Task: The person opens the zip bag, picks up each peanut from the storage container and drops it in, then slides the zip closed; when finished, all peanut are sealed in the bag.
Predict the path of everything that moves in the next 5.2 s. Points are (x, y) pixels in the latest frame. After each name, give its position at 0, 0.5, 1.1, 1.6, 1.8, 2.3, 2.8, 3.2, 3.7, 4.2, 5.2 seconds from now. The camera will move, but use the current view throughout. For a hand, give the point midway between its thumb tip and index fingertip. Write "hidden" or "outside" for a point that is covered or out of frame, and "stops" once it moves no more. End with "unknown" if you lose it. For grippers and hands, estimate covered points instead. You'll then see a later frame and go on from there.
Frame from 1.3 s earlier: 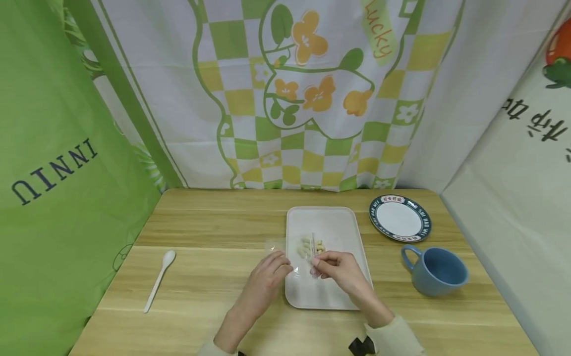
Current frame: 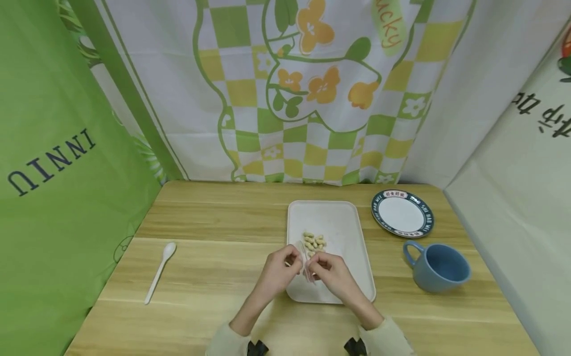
clear plastic zip bag: (302, 257) (302, 265) (301, 259) (297, 261) (296, 264) (295, 265) (280, 262) (281, 258) stops
peanut in shell: (320, 237) (320, 237) (320, 237) (320, 237) (320, 237) (320, 237) (320, 237) (318, 238) (318, 237) (299, 241) hidden
left hand: (304, 260) (295, 261) (301, 266) (313, 267) (315, 268) (307, 266) (293, 258) (294, 254) stops
right hand: (311, 265) (318, 262) (315, 265) (304, 266) (302, 262) (301, 262) (327, 238) (324, 238) (321, 235) (304, 241) (325, 244)

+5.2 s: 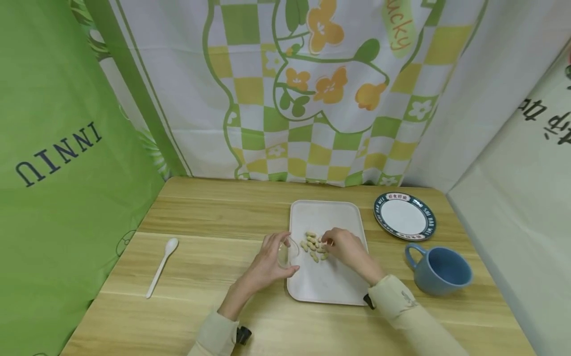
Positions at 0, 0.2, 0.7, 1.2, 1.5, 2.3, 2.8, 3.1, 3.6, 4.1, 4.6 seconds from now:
peanut in shell: (323, 256) (323, 256) (323, 256) (323, 256) (323, 251) (292, 248) hidden hidden hidden hidden hidden
peanut in shell: (314, 256) (314, 256) (314, 256) (314, 256) (314, 256) (314, 256) (314, 256) (314, 256) (314, 255) (313, 254) (317, 245)
right hand: (327, 244) (329, 250) (329, 253) (329, 254) (329, 247) (297, 247) (301, 241) (322, 231) (317, 255) (318, 256) (317, 243)

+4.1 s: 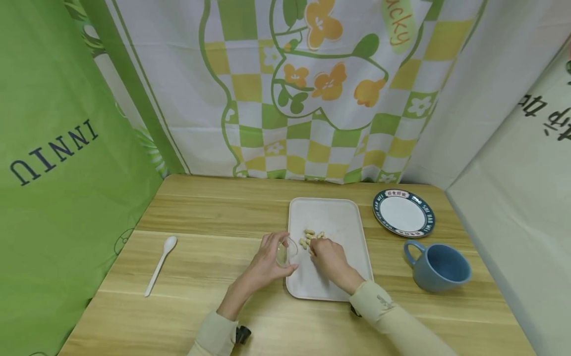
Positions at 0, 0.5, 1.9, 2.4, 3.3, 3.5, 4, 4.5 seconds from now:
peanut in shell: (312, 252) (315, 242) (290, 253) hidden hidden hidden hidden hidden
right hand: (317, 254) (316, 241) (295, 253) (315, 230) (324, 247) (324, 248) (325, 248) (326, 238)

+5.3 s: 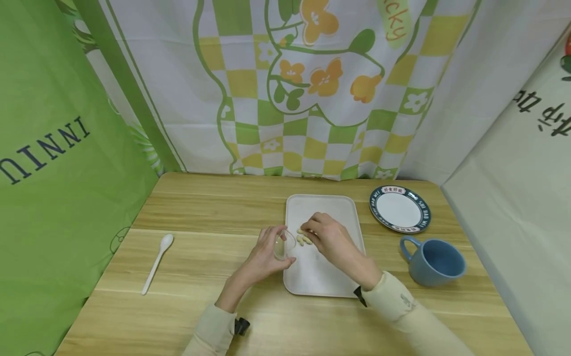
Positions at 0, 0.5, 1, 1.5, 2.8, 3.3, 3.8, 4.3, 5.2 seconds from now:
peanut in shell: (302, 231) (287, 242) hidden hidden hidden hidden hidden hidden hidden
peanut in shell: (318, 238) (318, 238) (318, 238) (318, 238) (317, 235) (314, 231) (293, 234) (288, 240) hidden
right hand: (307, 232) (294, 242) (295, 236) (324, 227) (322, 234) (318, 228) (300, 233) (294, 242) (322, 227)

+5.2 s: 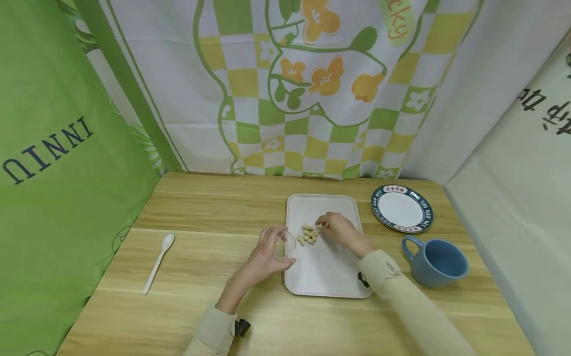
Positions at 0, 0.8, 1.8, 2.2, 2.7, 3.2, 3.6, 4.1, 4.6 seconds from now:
peanut in shell: (318, 231) (320, 233) (310, 220) (295, 230) (286, 242) hidden hidden hidden hidden
right hand: (323, 226) (326, 232) (315, 220) (302, 230) (293, 241) (297, 234) (315, 226) stops

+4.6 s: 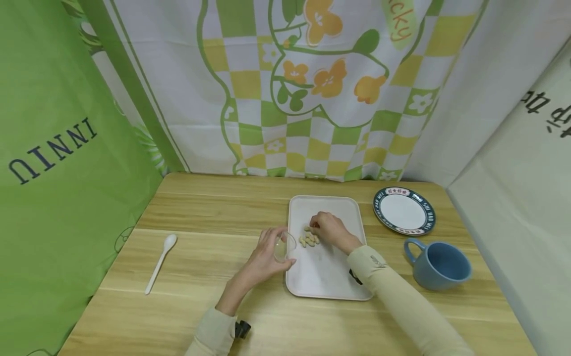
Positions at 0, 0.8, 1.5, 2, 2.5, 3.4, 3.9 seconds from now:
peanut in shell: (308, 228) (308, 226) (309, 223) (297, 223) (285, 235) hidden hidden
right hand: (314, 228) (313, 227) (314, 224) (303, 224) (294, 236) (301, 226) (319, 233)

